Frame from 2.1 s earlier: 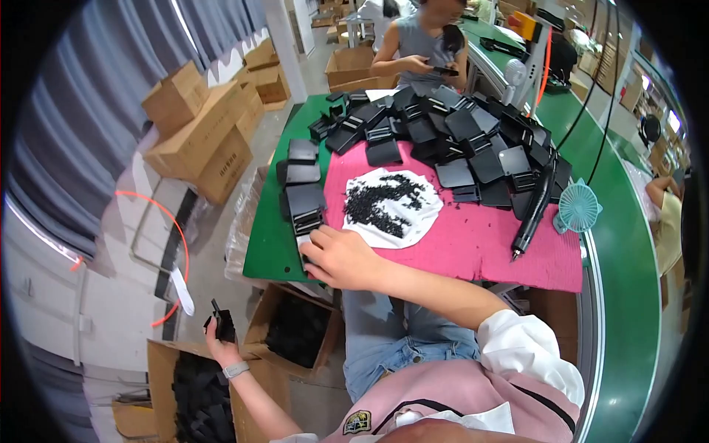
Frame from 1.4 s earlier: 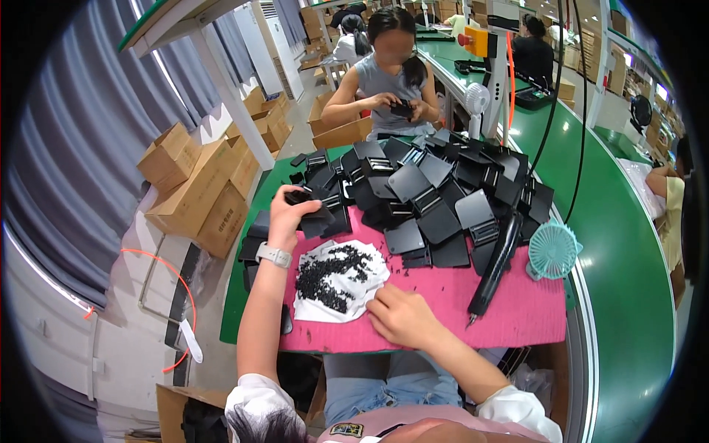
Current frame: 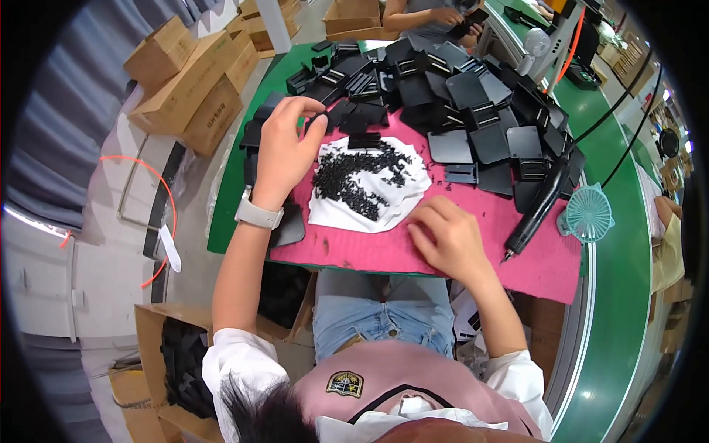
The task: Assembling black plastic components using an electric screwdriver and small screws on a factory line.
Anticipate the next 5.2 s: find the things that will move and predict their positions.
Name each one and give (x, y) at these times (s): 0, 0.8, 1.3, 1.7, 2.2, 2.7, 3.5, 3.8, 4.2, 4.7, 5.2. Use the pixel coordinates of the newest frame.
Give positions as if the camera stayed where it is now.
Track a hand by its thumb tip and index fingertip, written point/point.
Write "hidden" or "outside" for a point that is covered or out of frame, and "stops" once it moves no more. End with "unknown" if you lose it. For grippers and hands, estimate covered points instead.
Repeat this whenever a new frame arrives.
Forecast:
black hinged plastic assembly: (286, 216) (272, 199) (262, 194) (372, 157) (393, 134) (305, 119) (316, 123) (357, 145) (378, 174) (370, 164) (371, 161)
small black cover plate: (364, 141) (359, 141) hidden hidden hidden (361, 142) (386, 131) (424, 122) (406, 154) (384, 155) (374, 160)
bunch of small black plates: (332, 114) (320, 126) stops
left hand: (321, 118)/(320, 109) (256, 195)/(254, 208) (270, 190)/(262, 181) (371, 156)/(365, 134) (385, 134)/(383, 110) (294, 107)/(308, 99) (291, 102)/(315, 99) (334, 118)/(358, 119) (371, 142)/(389, 143) (367, 141)/(377, 137) (355, 137)/(371, 136)
right hand: (416, 231)/(417, 220) (376, 146)/(369, 133) (332, 189)/(337, 141) (392, 157)/(400, 125) (400, 142)/(417, 102) (401, 140)/(396, 128) (394, 145)/(386, 109) (419, 144)/(423, 110) (411, 157)/(417, 142) (397, 191)/(392, 170) (395, 183)/(394, 167)

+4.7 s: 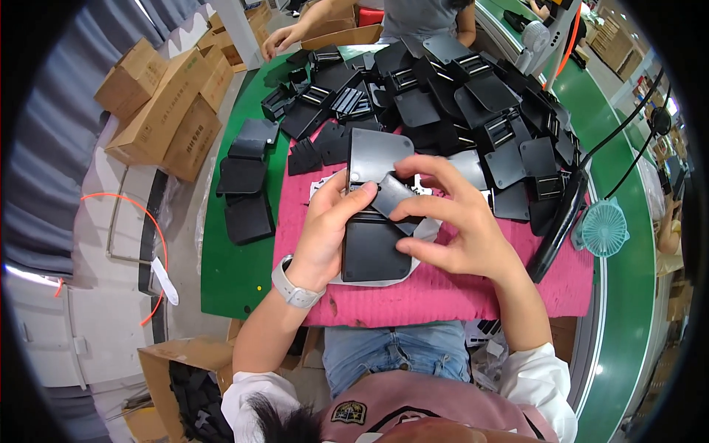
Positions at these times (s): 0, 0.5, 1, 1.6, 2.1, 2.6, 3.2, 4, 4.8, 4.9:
black electric screwdriver: (559, 225) (559, 225) (559, 225) (559, 225) (559, 225) (553, 229) (583, 210) (532, 237) (535, 238) (533, 230)
black hinged plastic assembly: (377, 207) (378, 205) (383, 206) (417, 222) (446, 260) stops
small black cover plate: (395, 199) (383, 206) (384, 206) (417, 220) (444, 257) stops
left hand: (371, 180)/(381, 170) (356, 175)/(374, 169) (359, 172)/(385, 168) (369, 174)/(379, 171) (365, 201)/(360, 195) (362, 184)/(358, 182) (400, 203)/(405, 204) (428, 243)/(432, 233) (416, 245)/(418, 236) (414, 243)/(415, 235)
right hand: (413, 239)/(407, 218) (409, 228)/(408, 212) (405, 229)/(401, 212) (437, 246)/(438, 223) (460, 276)/(461, 261) (560, 198)/(583, 205) (622, 208)/(571, 141) (632, 269)/(604, 198) (617, 272)/(584, 198) (621, 243)/(584, 177)

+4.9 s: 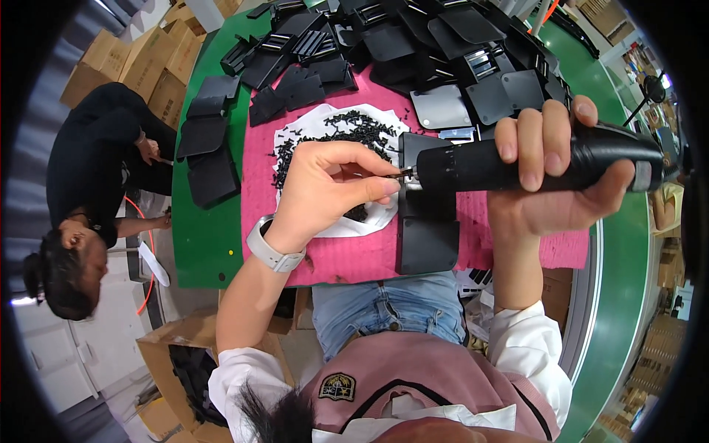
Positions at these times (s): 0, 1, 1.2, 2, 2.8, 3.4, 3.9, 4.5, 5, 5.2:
black electric screwdriver: (532, 163) (583, 149) (587, 147) (567, 129) (575, 161) (562, 169) (566, 170) (559, 167) (564, 143) (557, 137)
small black cover plate: (428, 204) (428, 204) (425, 199) (414, 198) (426, 199) (426, 199) (426, 199) (426, 199) (416, 197) hidden
left hand: (392, 185)/(391, 175) (427, 241)/(408, 218) (430, 272)/(426, 201) (428, 266)/(419, 203) (385, 146)/(401, 136) (400, 172)/(421, 171) (413, 183)/(421, 176) (420, 205)/(414, 195) (429, 228)/(419, 177) (420, 217)/(409, 183)
right hand: (634, 188)/(588, 105) (636, 166)/(566, 97) (625, 165)/(555, 100) (495, 187)/(479, 133) (650, 204)/(607, 118) (645, 213)/(611, 129) (647, 207)/(620, 134) (637, 205)/(602, 131) (627, 155)/(550, 85) (550, 152)/(482, 89)

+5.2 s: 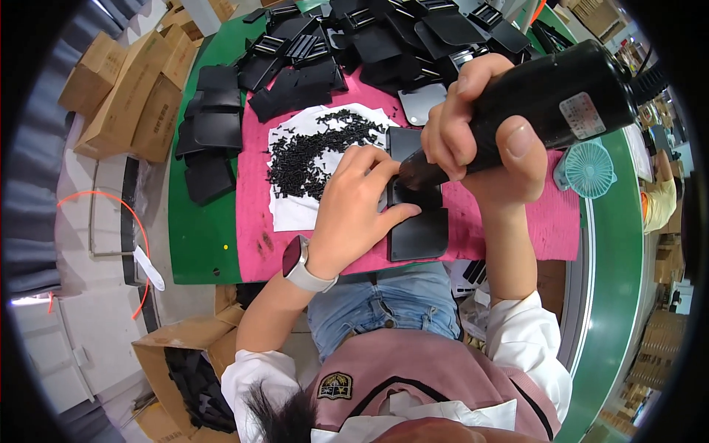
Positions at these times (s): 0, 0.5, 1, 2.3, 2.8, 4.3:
black electric screwdriver: (526, 114) (497, 101) (477, 84) hidden (543, 157) (543, 157)
black hinged plastic assembly: (417, 197) (415, 201) (416, 203) (435, 173) (375, 245) (132, 181)
left hand: (409, 209)/(396, 177) (411, 209)/(400, 178) (411, 212)/(399, 185) (430, 213)/(410, 172) (364, 319)/(315, 215) (139, 187)/(122, 188)
right hand: (518, 126)/(456, 78) (437, 136)/(417, 94) (393, 154)/(392, 112) (482, 152)/(488, 109) (483, 170)/(433, 148) (358, 232)/(364, 229)

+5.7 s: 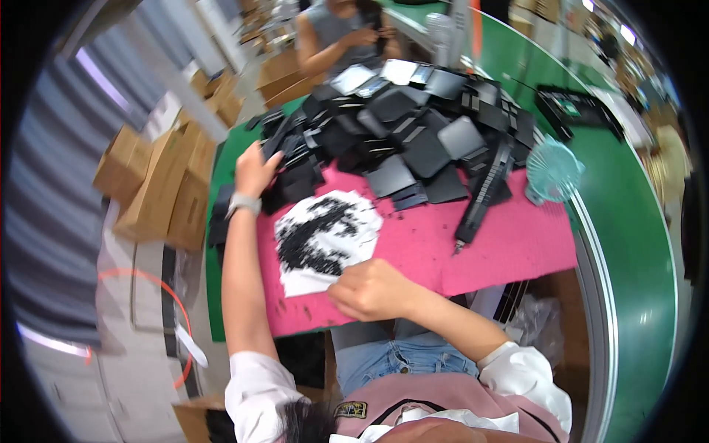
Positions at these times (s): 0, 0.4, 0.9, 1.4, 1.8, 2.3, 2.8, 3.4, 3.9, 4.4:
black hinged plastic assembly: (277, 138) (280, 151) (366, 208) (332, 216) (220, 200) (207, 210) (272, 201) (331, 228) (331, 225) (344, 225)
small black cover plate: hidden hidden hidden hidden hidden (265, 215) (313, 148) (356, 206) (348, 220) (352, 219)
left hand: (279, 154)/(259, 142) (272, 166)/(258, 154) (363, 247)/(338, 211) (310, 218)/(317, 176) (205, 204)/(207, 208) (191, 215)/(195, 216) (257, 190)/(263, 182) (318, 214)/(322, 203) (316, 213)/(321, 206) (333, 223)/(336, 204)
right hand: (340, 301)/(343, 295) (335, 302)/(345, 296) (356, 242)/(369, 195) (350, 215)/(347, 181) (309, 160)/(295, 152) (274, 223)/(261, 204) (326, 130)/(321, 141) (341, 214)/(340, 187) (332, 241)/(328, 190) (340, 212)/(340, 202)

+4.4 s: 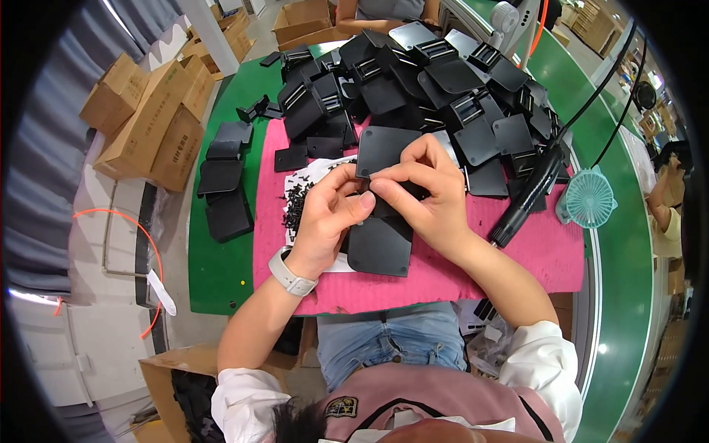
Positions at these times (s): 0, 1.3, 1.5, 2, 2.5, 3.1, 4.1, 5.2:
black electric screwdriver: (530, 194) (519, 187) (531, 187) (582, 185) (547, 192) (540, 190) (524, 190) (522, 197)
black hinged plastic assembly: (383, 202) (400, 236) (400, 236) (400, 236) (400, 236) (399, 230) (401, 229) (398, 239)
small black cover plate: (393, 196) (408, 231) (408, 231) (408, 231) (408, 231) (404, 224) (406, 223) hidden
left hand: (372, 197)/(373, 173) (319, 196)/(309, 194) (314, 184)/(311, 183) (389, 193)/(395, 190) (400, 223)/(402, 212) (378, 216)/(382, 199) (382, 217)/(385, 206) (398, 223)/(397, 228)
right hand: (381, 185)/(384, 173) (517, 170)/(547, 155) (529, 182)/(525, 156) (641, 183)/(582, 85) (608, 204)/(555, 136) (553, 225)/(495, 151) (466, 240)/(462, 189) (608, 182)/(558, 142)

